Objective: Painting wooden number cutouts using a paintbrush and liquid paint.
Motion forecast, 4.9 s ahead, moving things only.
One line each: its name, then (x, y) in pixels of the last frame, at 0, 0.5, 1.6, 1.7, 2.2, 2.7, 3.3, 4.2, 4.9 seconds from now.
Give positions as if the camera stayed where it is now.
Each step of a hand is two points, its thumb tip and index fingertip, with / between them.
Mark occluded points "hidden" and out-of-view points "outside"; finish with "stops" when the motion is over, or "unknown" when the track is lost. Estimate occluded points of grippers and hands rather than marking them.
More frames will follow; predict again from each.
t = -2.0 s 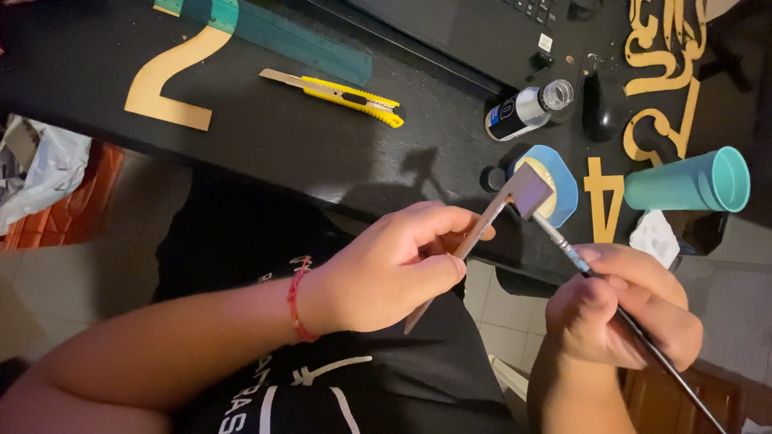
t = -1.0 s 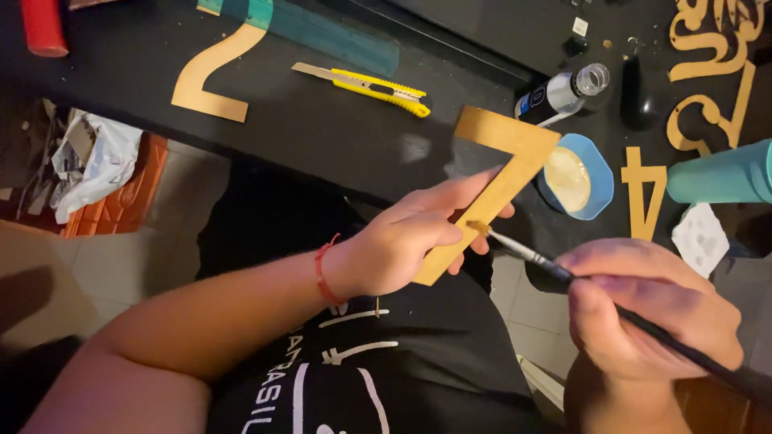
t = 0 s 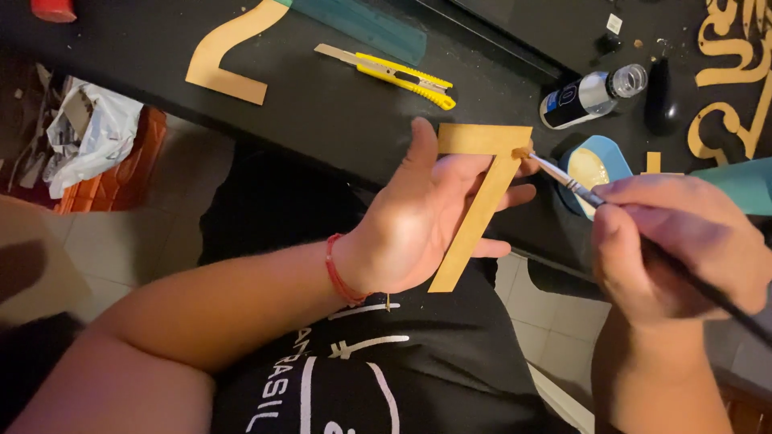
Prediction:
wooden number 7 cutout: (492, 189) (481, 191) (481, 190) (483, 191) (477, 189) (474, 193) (477, 187) (470, 177) (464, 167)
black-handled paintbrush: (649, 246) (572, 322) (619, 296) (631, 260) (630, 289) (622, 276) (649, 208) (587, 298) (576, 313)
left hand: (410, 122)/(543, 153) (396, 112)/(520, 131) (390, 103)/(521, 119) (387, 104)/(524, 123) (374, 105)/(520, 115) (372, 104)/(522, 122) (372, 99)/(521, 112) (362, 93)/(512, 101) (353, 77)/(507, 89)
right hand: (608, 203)/(622, 215) (536, 302)/(582, 319) (577, 277)/(584, 279) (600, 245)/(615, 247) (597, 292)/(605, 275) (608, 273)/(621, 280) (662, 212)/(638, 206) (575, 308)/(619, 301) (546, 317)/(612, 331)

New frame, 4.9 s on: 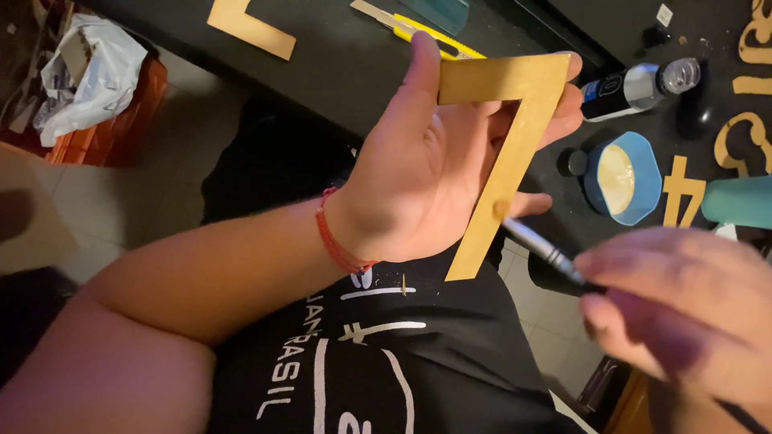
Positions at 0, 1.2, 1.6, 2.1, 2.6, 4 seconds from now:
wooden number 7 cutout: (519, 147) (508, 135) (513, 130) (514, 126) (510, 119) (511, 153)
black-handled paintbrush: (621, 311) (574, 334) (574, 344) (523, 348) (515, 340) (672, 223)
left hand: (416, 32)/(573, 67) (401, 20)/(564, 48) (404, 17)/(571, 44) (407, 26)/(563, 45) (411, 27)/(552, 33) (394, 39)/(569, 70)
right hand: (588, 313)/(658, 333) (561, 369)/(572, 308) (572, 365)/(576, 314) (501, 351)/(514, 332) (493, 346)/(511, 318) (672, 238)/(665, 218)

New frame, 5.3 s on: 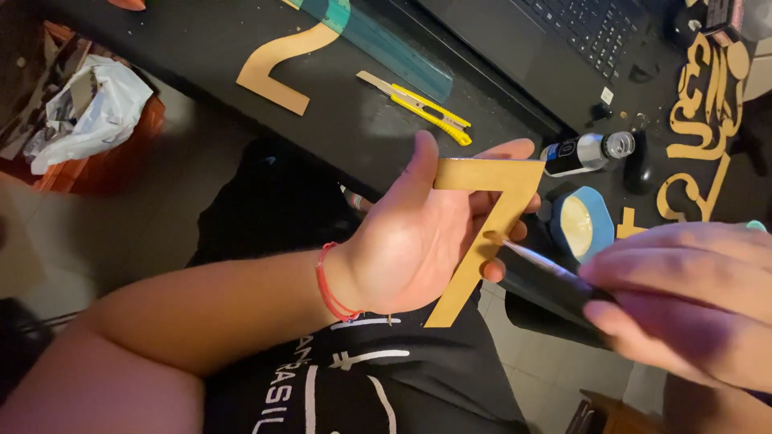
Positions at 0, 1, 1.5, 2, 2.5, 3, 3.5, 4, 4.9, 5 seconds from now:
wooden number 7 cutout: (501, 221) (488, 231) (464, 225) (473, 216) (478, 220) (470, 219) (489, 227) (527, 179) (543, 165) (556, 170)
black-handled paintbrush: (615, 307) (644, 274) (658, 288) (553, 323) (534, 312) (557, 301) (724, 322) (562, 273) (685, 275) (671, 304)
left hand: (416, 134)/(533, 153) (420, 144)/(542, 164) (371, 131)/(518, 154) (365, 134)/(508, 126) (380, 136)/(506, 143) (376, 136)/(499, 140) (397, 122)/(522, 125) (403, 142)/(534, 98) (522, 203)/(545, 195) (524, 211)/(556, 206)
right hand: (586, 314)/(601, 288) (638, 286)/(633, 256) (702, 302)/(659, 281) (545, 325)/(559, 307) (507, 297)/(542, 322) (539, 299)/(557, 311) (683, 354)/(635, 295) (495, 255)/(551, 263) (603, 285)/(634, 277) (659, 305)/(682, 282)

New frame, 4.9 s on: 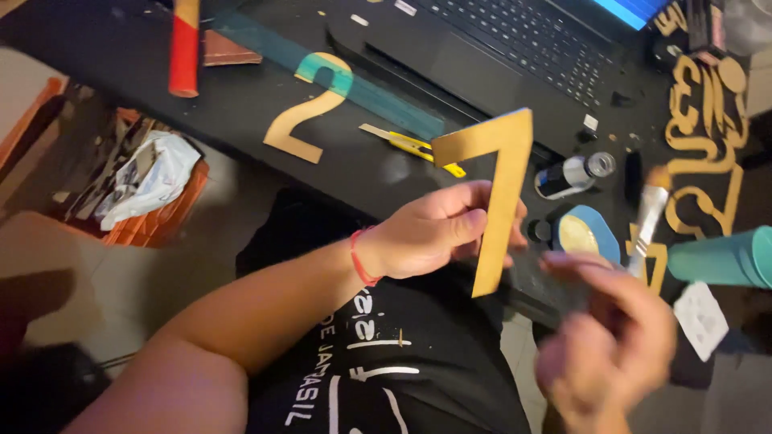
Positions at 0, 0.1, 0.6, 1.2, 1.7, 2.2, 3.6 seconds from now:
wooden number 7 cutout: (507, 187) (513, 189) (539, 198) (539, 200) (543, 207) (544, 204) (677, 429)
black-handled paintbrush: (635, 271) (623, 297) (629, 314) (658, 326) (674, 330) (686, 330) outside
left hand: (489, 219)/(516, 213) (487, 225)/(522, 221) (517, 230)/(544, 225) (520, 231)/(550, 222) (523, 242)/(554, 227) (522, 238)/(548, 229) (698, 413)/outside
right hand: (570, 287)/(590, 276) (618, 301)/(623, 275) (609, 287)/(601, 233) (630, 280)/(611, 228) (637, 279)/(618, 227) (640, 268)/(616, 218) outside

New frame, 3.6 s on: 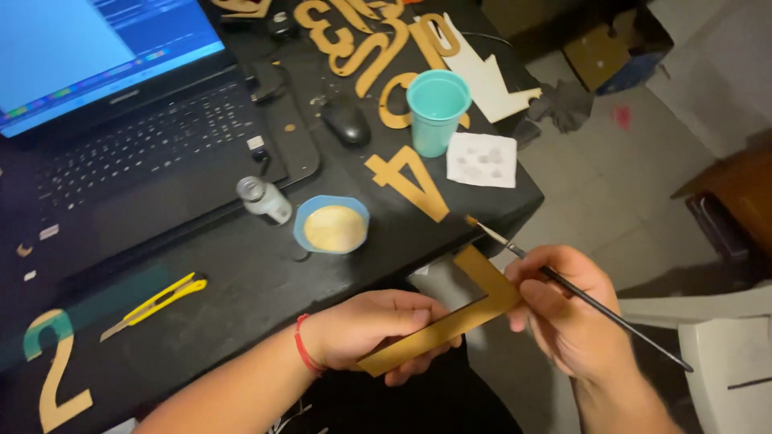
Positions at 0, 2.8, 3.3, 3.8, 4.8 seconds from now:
black-handled paintbrush: (579, 293) hidden hidden (497, 197) (293, 268)
wooden number 2 cutout: (56, 374) (56, 374) (79, 362) (38, 412) (197, 289)
left hand: (432, 313)/(453, 346) (349, 294)/(364, 293) (136, 413)/(80, 385) outside (225, 354)/(200, 356)

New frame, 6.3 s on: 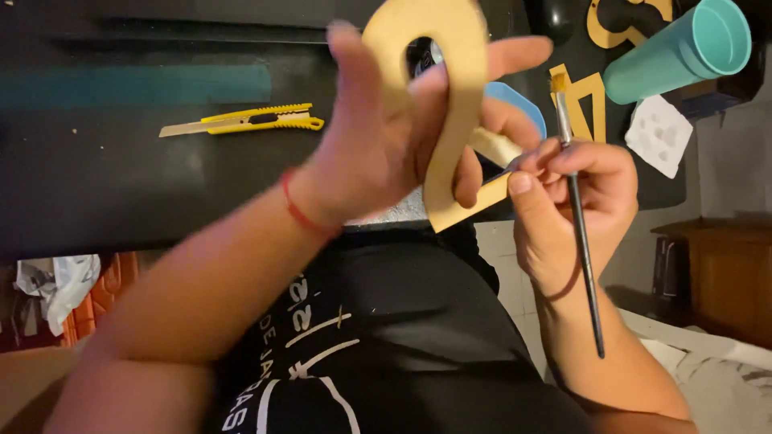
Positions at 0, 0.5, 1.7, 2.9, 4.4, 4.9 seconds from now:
black-handled paintbrush: (578, 215) (525, 261) (577, 238) (621, 151) (496, 220) (488, 233)
wooden number 2 cutout: (460, 121) (356, 224) (481, 138) (396, 49) outside outside
left hand: (333, 44)/(541, 55) (365, 44)/(396, 82) (452, 77)/(551, 92) (348, 11)/outside outside outside
right hand: (517, 175)/(562, 167) (504, 242)/(505, 245) (513, 192)/(539, 186) (571, 141)/(578, 140) (481, 210)/(493, 205) (462, 213)/(472, 206)

